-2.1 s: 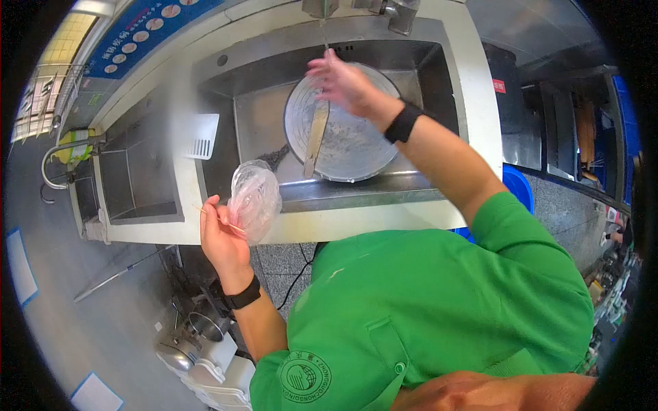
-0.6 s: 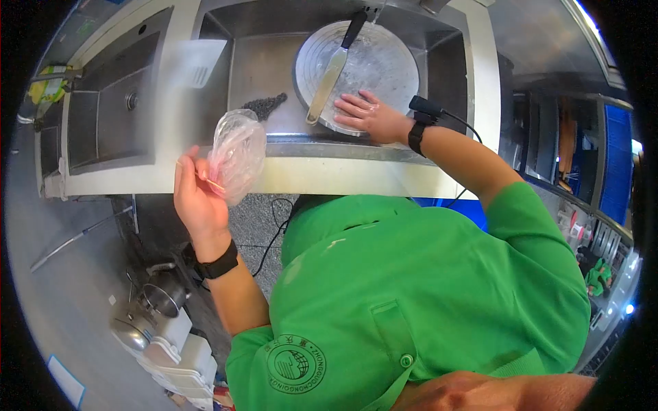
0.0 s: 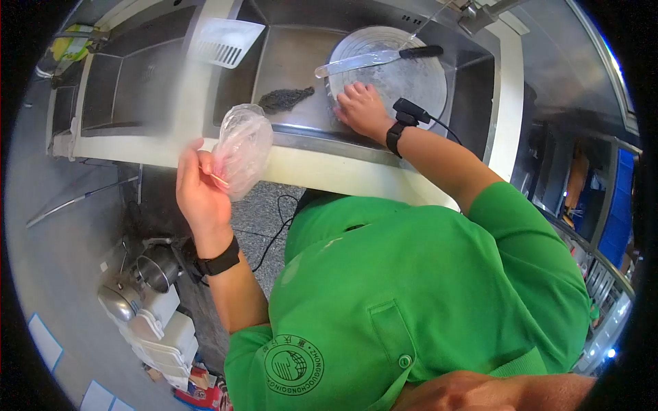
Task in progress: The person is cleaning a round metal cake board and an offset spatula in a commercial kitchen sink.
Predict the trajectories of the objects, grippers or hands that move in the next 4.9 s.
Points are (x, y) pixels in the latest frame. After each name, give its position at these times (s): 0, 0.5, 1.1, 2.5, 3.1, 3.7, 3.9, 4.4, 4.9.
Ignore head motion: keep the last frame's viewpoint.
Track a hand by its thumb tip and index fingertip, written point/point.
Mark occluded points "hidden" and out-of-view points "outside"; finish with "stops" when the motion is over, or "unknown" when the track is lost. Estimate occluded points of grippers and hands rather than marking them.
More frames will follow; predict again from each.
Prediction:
clear plastic bag with wooden pick: (243, 150) (241, 145) (238, 146) (211, 144) (215, 156) (207, 175) (216, 169) (221, 158) (216, 167)
left hand: (187, 149)/(202, 139) (184, 146)/(197, 135) (182, 150)/(196, 137) (159, 158)/(170, 145) (163, 166)/(174, 155) (153, 189)/(164, 176) (162, 181)/(174, 168) (167, 168)/(179, 157) (168, 180)/(178, 169)
right hand: (340, 109)/(344, 98) outside/(429, 6) (437, 0)/outside (432, 14)/(426, 9) (351, 121)/(339, 107) (331, 52)/(330, 39) (432, 16)/(417, 15) (398, 50)/(420, 39) (389, 34)/(402, 23)

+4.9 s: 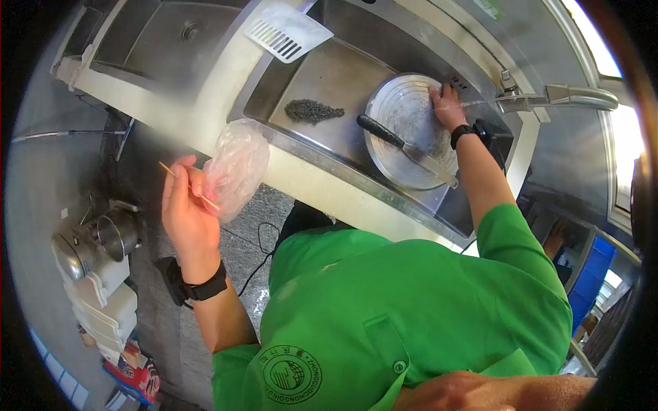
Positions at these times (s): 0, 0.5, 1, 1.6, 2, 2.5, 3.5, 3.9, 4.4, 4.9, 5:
clear plastic bag with wooden pick: (237, 170) (237, 166) (243, 161) (221, 164) (212, 154) (191, 151) (201, 141) (182, 152) (168, 168) (163, 196) (168, 197)
left hand: (177, 165)/(192, 157) (170, 164)/(189, 154) (174, 152)/(193, 141) (165, 163)/(179, 156) (152, 150)/(169, 140) (134, 150)/(150, 140) (128, 148)/(143, 133) (111, 168)/(122, 156) (99, 188)/(108, 177) (103, 219)/(111, 206) (105, 220)/(113, 209)
right hand: (432, 86)/(445, 80) (466, 82)/(458, 80) (379, 99)/(385, 82) (382, 81)/(375, 78) (490, 83)/(483, 78) (401, 68)/(402, 68) (512, 71)/(501, 73) (518, 91)/(504, 76) (491, 113)/(506, 95) (506, 98)/(506, 94) (509, 107)/(509, 101)

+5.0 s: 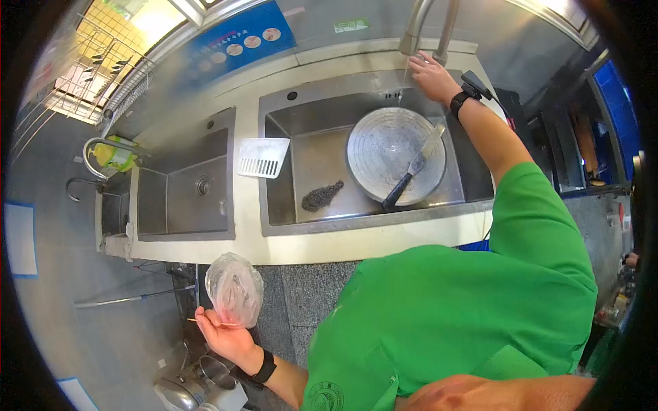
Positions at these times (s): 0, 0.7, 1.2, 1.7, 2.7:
round metal cake turntable: (396, 156) (396, 156) (393, 157) (393, 159) (386, 134)
black-handled offset spatula: (415, 165) (415, 165) (430, 169) (429, 173) (437, 165)
clear plastic bag with wooden pick: (234, 291) (318, 166) (333, 162) (340, 163) (364, 167)
left hand: (198, 315)/(201, 307) (289, 147)/(295, 141) (326, 134)/(327, 138) (355, 147)/(349, 156) (376, 118)/(368, 127)
right hand: (423, 79)/(420, 75) (430, 146)/(427, 154) (432, 157)/(441, 149) (432, 159)/(432, 156) (440, 136)/(440, 139)

